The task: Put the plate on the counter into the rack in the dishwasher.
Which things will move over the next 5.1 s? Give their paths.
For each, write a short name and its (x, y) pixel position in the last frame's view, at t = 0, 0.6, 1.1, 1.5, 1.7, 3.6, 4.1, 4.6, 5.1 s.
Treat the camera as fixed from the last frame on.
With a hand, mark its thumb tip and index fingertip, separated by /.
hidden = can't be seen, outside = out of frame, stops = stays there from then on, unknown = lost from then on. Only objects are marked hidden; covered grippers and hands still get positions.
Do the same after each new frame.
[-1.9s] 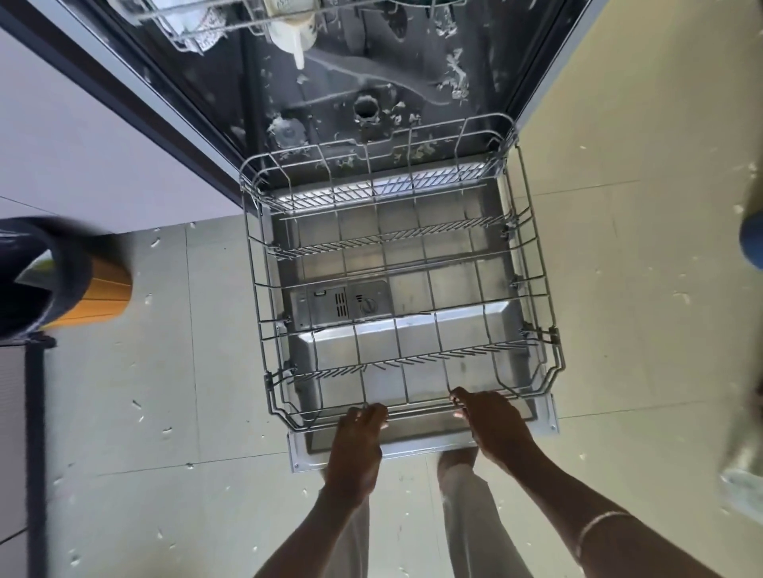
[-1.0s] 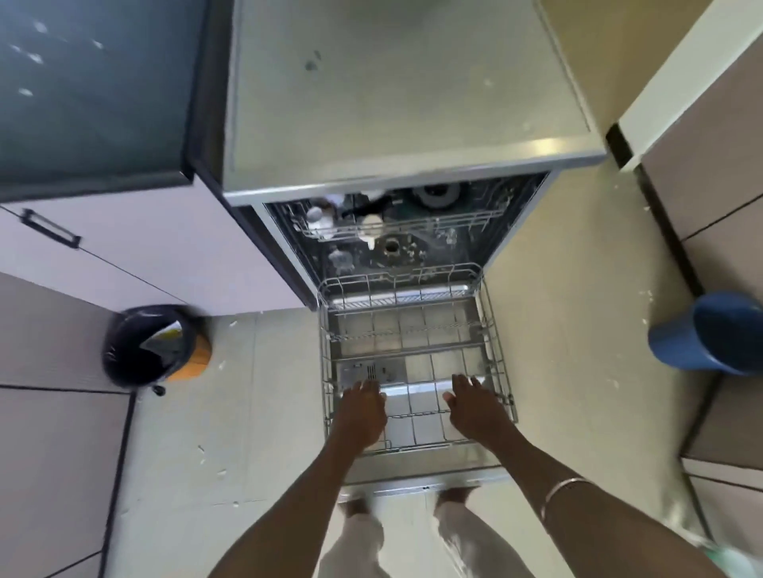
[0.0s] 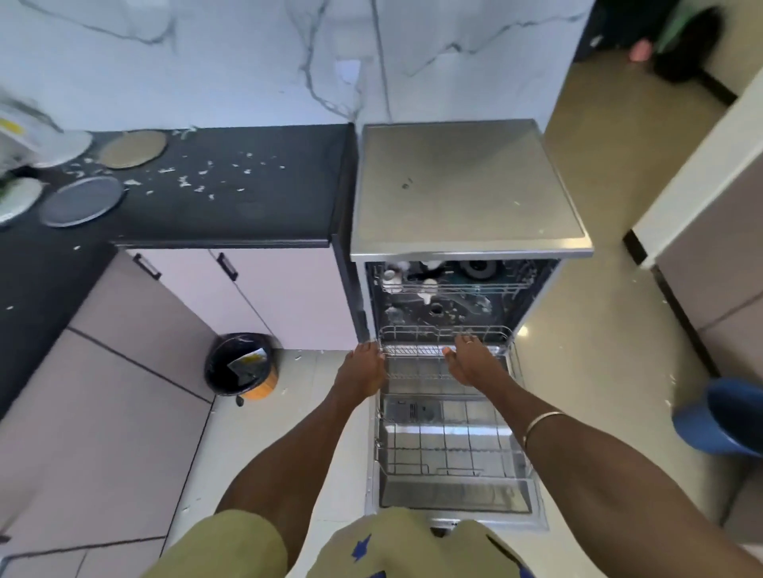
grey speckled plate: (81, 201) (81, 201) (81, 201) (81, 201) (81, 201) (85, 207) (69, 191) (52, 174) (106, 168)
tan speckled plate: (131, 149) (131, 149) (131, 149) (131, 149) (131, 149) (135, 148) (140, 135) (145, 121) (209, 129)
left hand: (379, 356)/(375, 346) (210, 348)/(214, 344) (87, 314)/(93, 315) (81, 264)/(86, 266) (81, 235)/(88, 247) (67, 228)/(72, 242) unknown
right hand: (446, 350)/(460, 342) (294, 320)/(310, 310) (188, 292)/(207, 280) (163, 243)/(178, 236) (159, 207)/(172, 203) (151, 141)/(163, 145) unknown

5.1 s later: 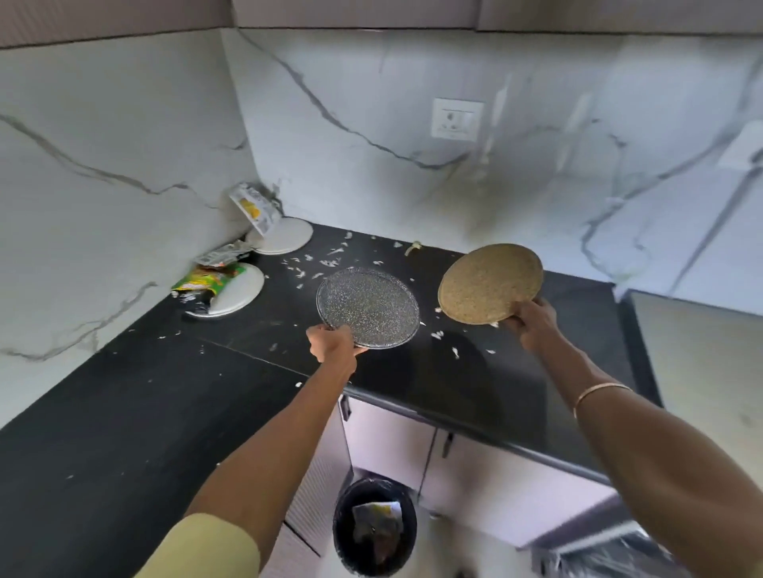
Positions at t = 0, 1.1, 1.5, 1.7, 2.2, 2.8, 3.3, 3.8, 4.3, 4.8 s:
grey speckled plate: (367, 307) outside outside outside outside outside outside outside outside outside
tan speckled plate: (490, 284) outside outside outside outside outside outside stops
left hand: (347, 331)/(330, 329) outside outside outside outside outside outside outside outside outside
right hand: (511, 309)/(517, 298) outside outside outside outside outside outside outside outside outside

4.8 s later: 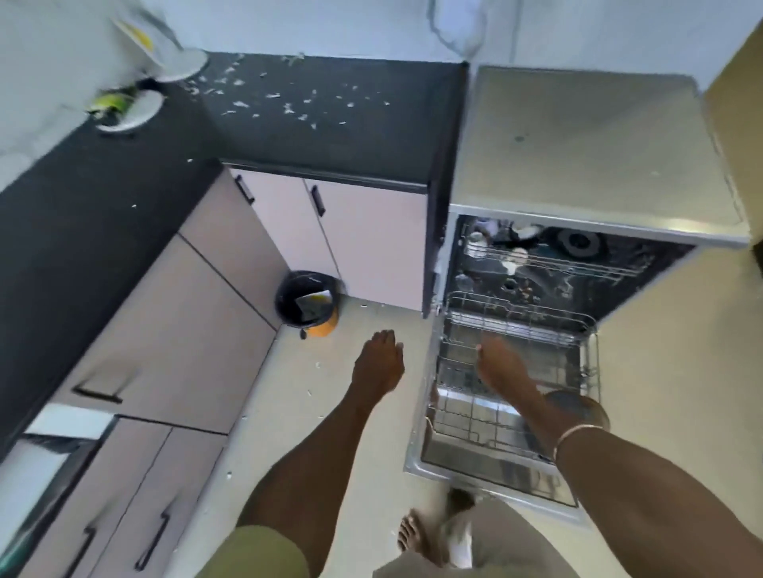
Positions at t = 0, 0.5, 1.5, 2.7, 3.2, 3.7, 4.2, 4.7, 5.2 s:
white plate: (135, 111) (135, 111) (135, 111) (135, 111) (133, 104) (125, 97) (119, 37) (160, 32) (240, 39)
white plate: (179, 66) (179, 66) (179, 66) (179, 66) (175, 58) (169, 45) (176, 22) (230, 12) (304, 46)
left hand: (397, 342)/(390, 332) (282, 266)/(274, 256) (160, 127)/(164, 127) (148, 107)/(148, 112) (140, 111)/(137, 104) (130, 117)/(135, 83) (98, 51)/(93, 15) (131, 28)/(124, 12) (223, 48)/(217, 35)
right hand: (486, 352)/(484, 346) (345, 244)/(350, 241) (217, 112)/(220, 99) (197, 67)/(195, 67) (183, 50)/(188, 54) (165, 32)/(173, 34) (166, 4)/(175, 2) (228, 2)/outside (310, 41)/(317, 32)

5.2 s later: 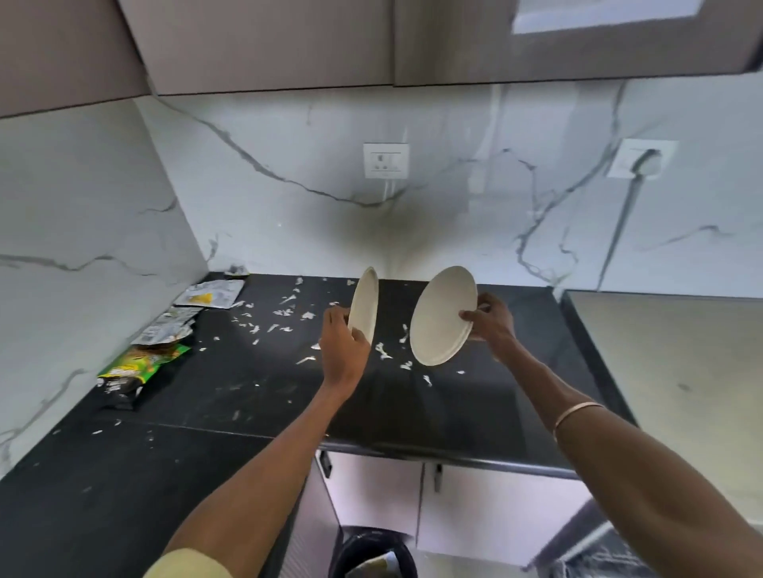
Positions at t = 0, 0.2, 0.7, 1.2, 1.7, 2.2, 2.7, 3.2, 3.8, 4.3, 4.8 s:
white plate: (364, 310) (424, 335) (597, 448) outside outside outside outside outside outside stops
white plate: (444, 315) (503, 353) (714, 490) outside outside outside outside outside outside stops
left hand: (356, 332)/(351, 319) (422, 362)/(416, 349) (622, 491)/(606, 468) outside outside outside outside outside outside outside outside
right hand: (462, 317)/(470, 308) (529, 357)/(538, 350) outside outside outside outside outside outside outside outside outside

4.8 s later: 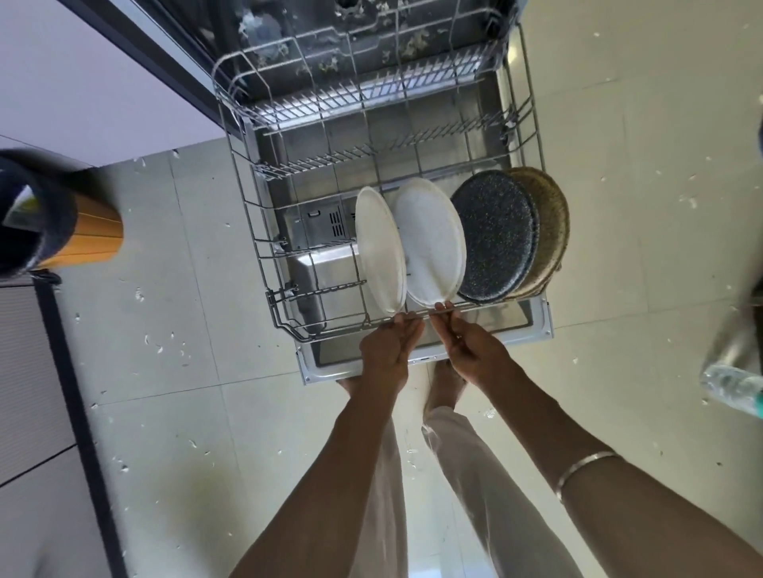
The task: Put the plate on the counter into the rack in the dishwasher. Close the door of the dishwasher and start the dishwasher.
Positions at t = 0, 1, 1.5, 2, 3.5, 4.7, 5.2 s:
lower wire dishwasher rack: (387, 173) (357, 39) outside outside hidden (346, 2) (346, 2)
steel dishwasher door: (393, 220) (393, 220) (393, 220) (393, 220) (398, 229) (404, 231) (392, 156)
left hand: (399, 331)/(407, 320) (361, 138)/(372, 136) (334, 42)/(349, 31) outside/(342, 0) (373, 370)/(375, 367) (317, 404)/(346, 388) (286, 291)/(281, 309)
right hand: (444, 323)/(440, 309) (408, 127)/(403, 121) (386, 23)/(382, 12) outside (457, 348)/(459, 345) (504, 359)/(492, 382) (547, 225)/(523, 211)

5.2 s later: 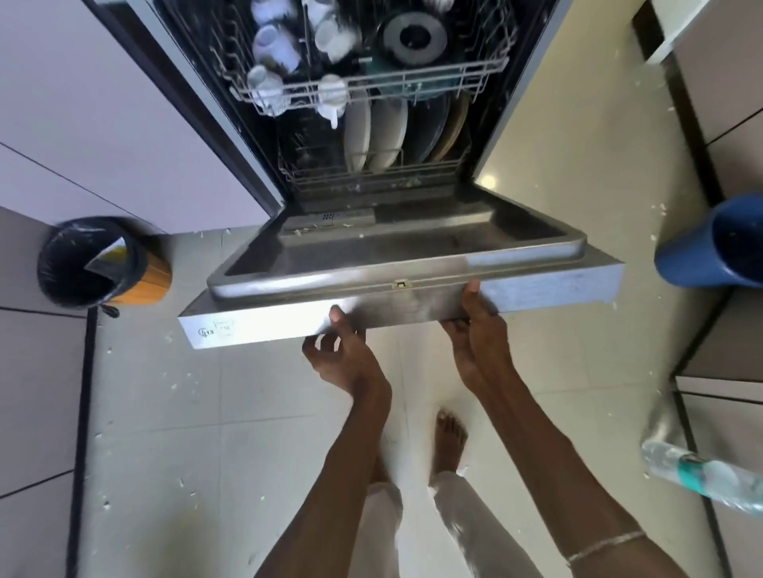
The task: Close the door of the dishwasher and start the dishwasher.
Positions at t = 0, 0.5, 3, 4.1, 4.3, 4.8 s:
steel dishwasher door: (393, 250) (385, 108) (373, 15) hidden hidden hidden
left hand: (335, 309)/(327, 322) (301, 113)/(318, 120) outside outside outside unknown
right hand: (464, 288)/(458, 283) (455, 91)/(459, 104) outside outside outside outside

